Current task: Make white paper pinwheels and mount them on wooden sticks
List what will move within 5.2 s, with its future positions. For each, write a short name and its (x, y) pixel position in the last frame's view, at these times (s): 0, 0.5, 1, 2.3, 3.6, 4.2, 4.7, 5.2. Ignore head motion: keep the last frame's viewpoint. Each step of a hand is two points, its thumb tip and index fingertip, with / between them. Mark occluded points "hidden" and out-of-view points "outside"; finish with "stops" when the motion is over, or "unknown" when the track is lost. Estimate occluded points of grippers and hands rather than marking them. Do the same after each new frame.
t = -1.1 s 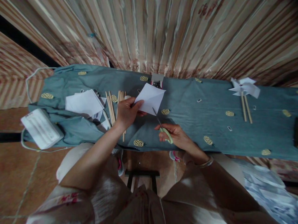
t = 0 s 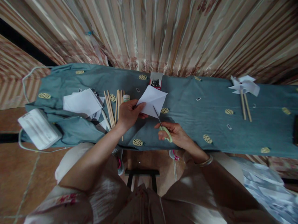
white paper square: (152, 101) (152, 102) (153, 103) (155, 105) (165, 114) (159, 103) (152, 105) (142, 95)
green-handled scissors: (161, 125) (161, 125) (161, 125) (185, 109) (188, 109) (171, 111) (168, 112) (160, 127)
left hand: (144, 105)/(144, 108) (145, 104)/(144, 109) (146, 105)/(145, 109) (149, 107)/(147, 110) (147, 110)/(145, 112) (164, 118)/(160, 115) (157, 113)/(153, 113) (148, 102)/(144, 101)
right hand: (157, 133)/(155, 129) (157, 133)/(155, 129) (156, 133)/(156, 129) (176, 115)/(177, 111) (178, 118)/(180, 111) (159, 117)/(166, 113) (156, 120)/(161, 115) (154, 136)/(155, 134)

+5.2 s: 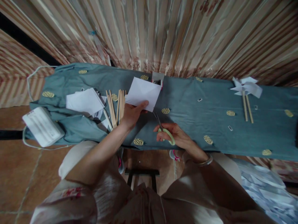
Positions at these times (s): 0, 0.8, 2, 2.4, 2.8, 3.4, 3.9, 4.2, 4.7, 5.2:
white paper square: (143, 95) (147, 97) (149, 98) (150, 100) (150, 100) (151, 101) stops
left hand: (150, 102)/(146, 101) (151, 105)/(147, 102) (152, 108)/(149, 107) (154, 110)/(150, 109) (155, 110)/(151, 110) (155, 111)/(151, 112) stops

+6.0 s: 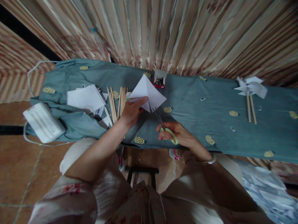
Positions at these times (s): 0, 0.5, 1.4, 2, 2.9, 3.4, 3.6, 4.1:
white paper square: (147, 95) (161, 114) (169, 111) (171, 108) (161, 106) (149, 92) (146, 90) (146, 91)
green-handled scissors: (163, 126) (189, 104) (192, 101) (196, 99) (187, 101) (171, 113) (163, 120) (159, 122)
left hand: (151, 98)/(147, 98) (160, 116)/(157, 118) (162, 115)/(160, 117) (159, 113)/(157, 115) (161, 107)/(160, 109) (143, 94)/(149, 94) (140, 91)/(146, 90) (141, 94)/(148, 91)
right hand: (159, 136)/(160, 133) (174, 109)/(176, 104) (177, 104)/(182, 102) (181, 101)/(186, 100) (173, 102)/(176, 102) (165, 115)/(162, 116) (156, 126)/(157, 127) (152, 127)/(153, 129)

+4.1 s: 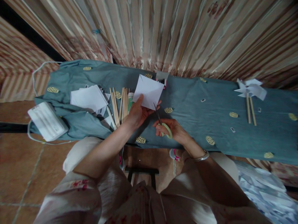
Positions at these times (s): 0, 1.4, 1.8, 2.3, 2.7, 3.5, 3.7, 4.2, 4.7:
white paper square: (148, 92) (149, 93) (149, 93) (151, 95) (152, 96) stops
left hand: (143, 95)/(149, 91) (143, 95)/(148, 92) (144, 95)/(149, 93) (145, 97)/(152, 94) (147, 99)/(154, 96) stops

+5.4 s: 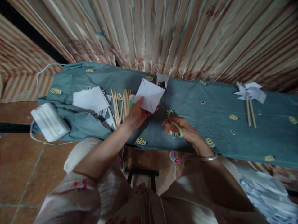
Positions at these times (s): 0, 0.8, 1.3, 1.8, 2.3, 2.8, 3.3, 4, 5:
white paper square: (149, 95) (162, 113) (163, 108) (160, 107) (157, 104) (149, 96) (151, 98) stops
green-handled scissors: (170, 121) (183, 110) (182, 109) (178, 111) (175, 112) (164, 125) stops
left hand: (144, 98)/(150, 94) (158, 111)/(160, 112) (153, 100)/(161, 101) (160, 108)/(161, 108) (153, 104)/(155, 105) (144, 97)/(148, 96) (146, 99)/(151, 99) (148, 99)/(151, 100) (149, 101)/(152, 102)
right hand: (164, 125)/(165, 128) (171, 115)/(174, 113) (170, 112)/(173, 111) (167, 113)/(169, 111) (164, 114)/(167, 115) (158, 129)/(158, 131) stops

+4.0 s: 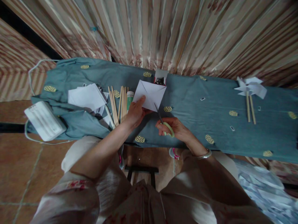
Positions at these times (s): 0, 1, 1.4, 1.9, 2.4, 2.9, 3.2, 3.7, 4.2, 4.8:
white paper square: (149, 96) (151, 97) (150, 97) (152, 98) (151, 99) (151, 99) (151, 99) (150, 98) (151, 101) (160, 112)
green-handled scissors: (162, 121) (162, 120) (162, 121) (162, 120) (162, 120) (162, 120) (162, 120) (162, 121) (177, 115) (183, 110)
left hand: (146, 96)/(149, 97) (147, 98)/(150, 99) (147, 98)/(150, 98) (149, 98)/(151, 100) (147, 99)/(151, 100) (147, 100)/(151, 101) (148, 99)/(151, 99) (146, 98)/(149, 96) (145, 100)/(150, 99) (167, 124)/(173, 133)
right hand: (155, 126)/(157, 129) (154, 128)/(158, 127) (154, 127)/(158, 127) (154, 126)/(158, 127) (154, 127)/(158, 127) (154, 126)/(158, 127) (154, 127)/(158, 127) (154, 129)/(158, 128) (175, 121)/(178, 113) (188, 113)/(187, 110)

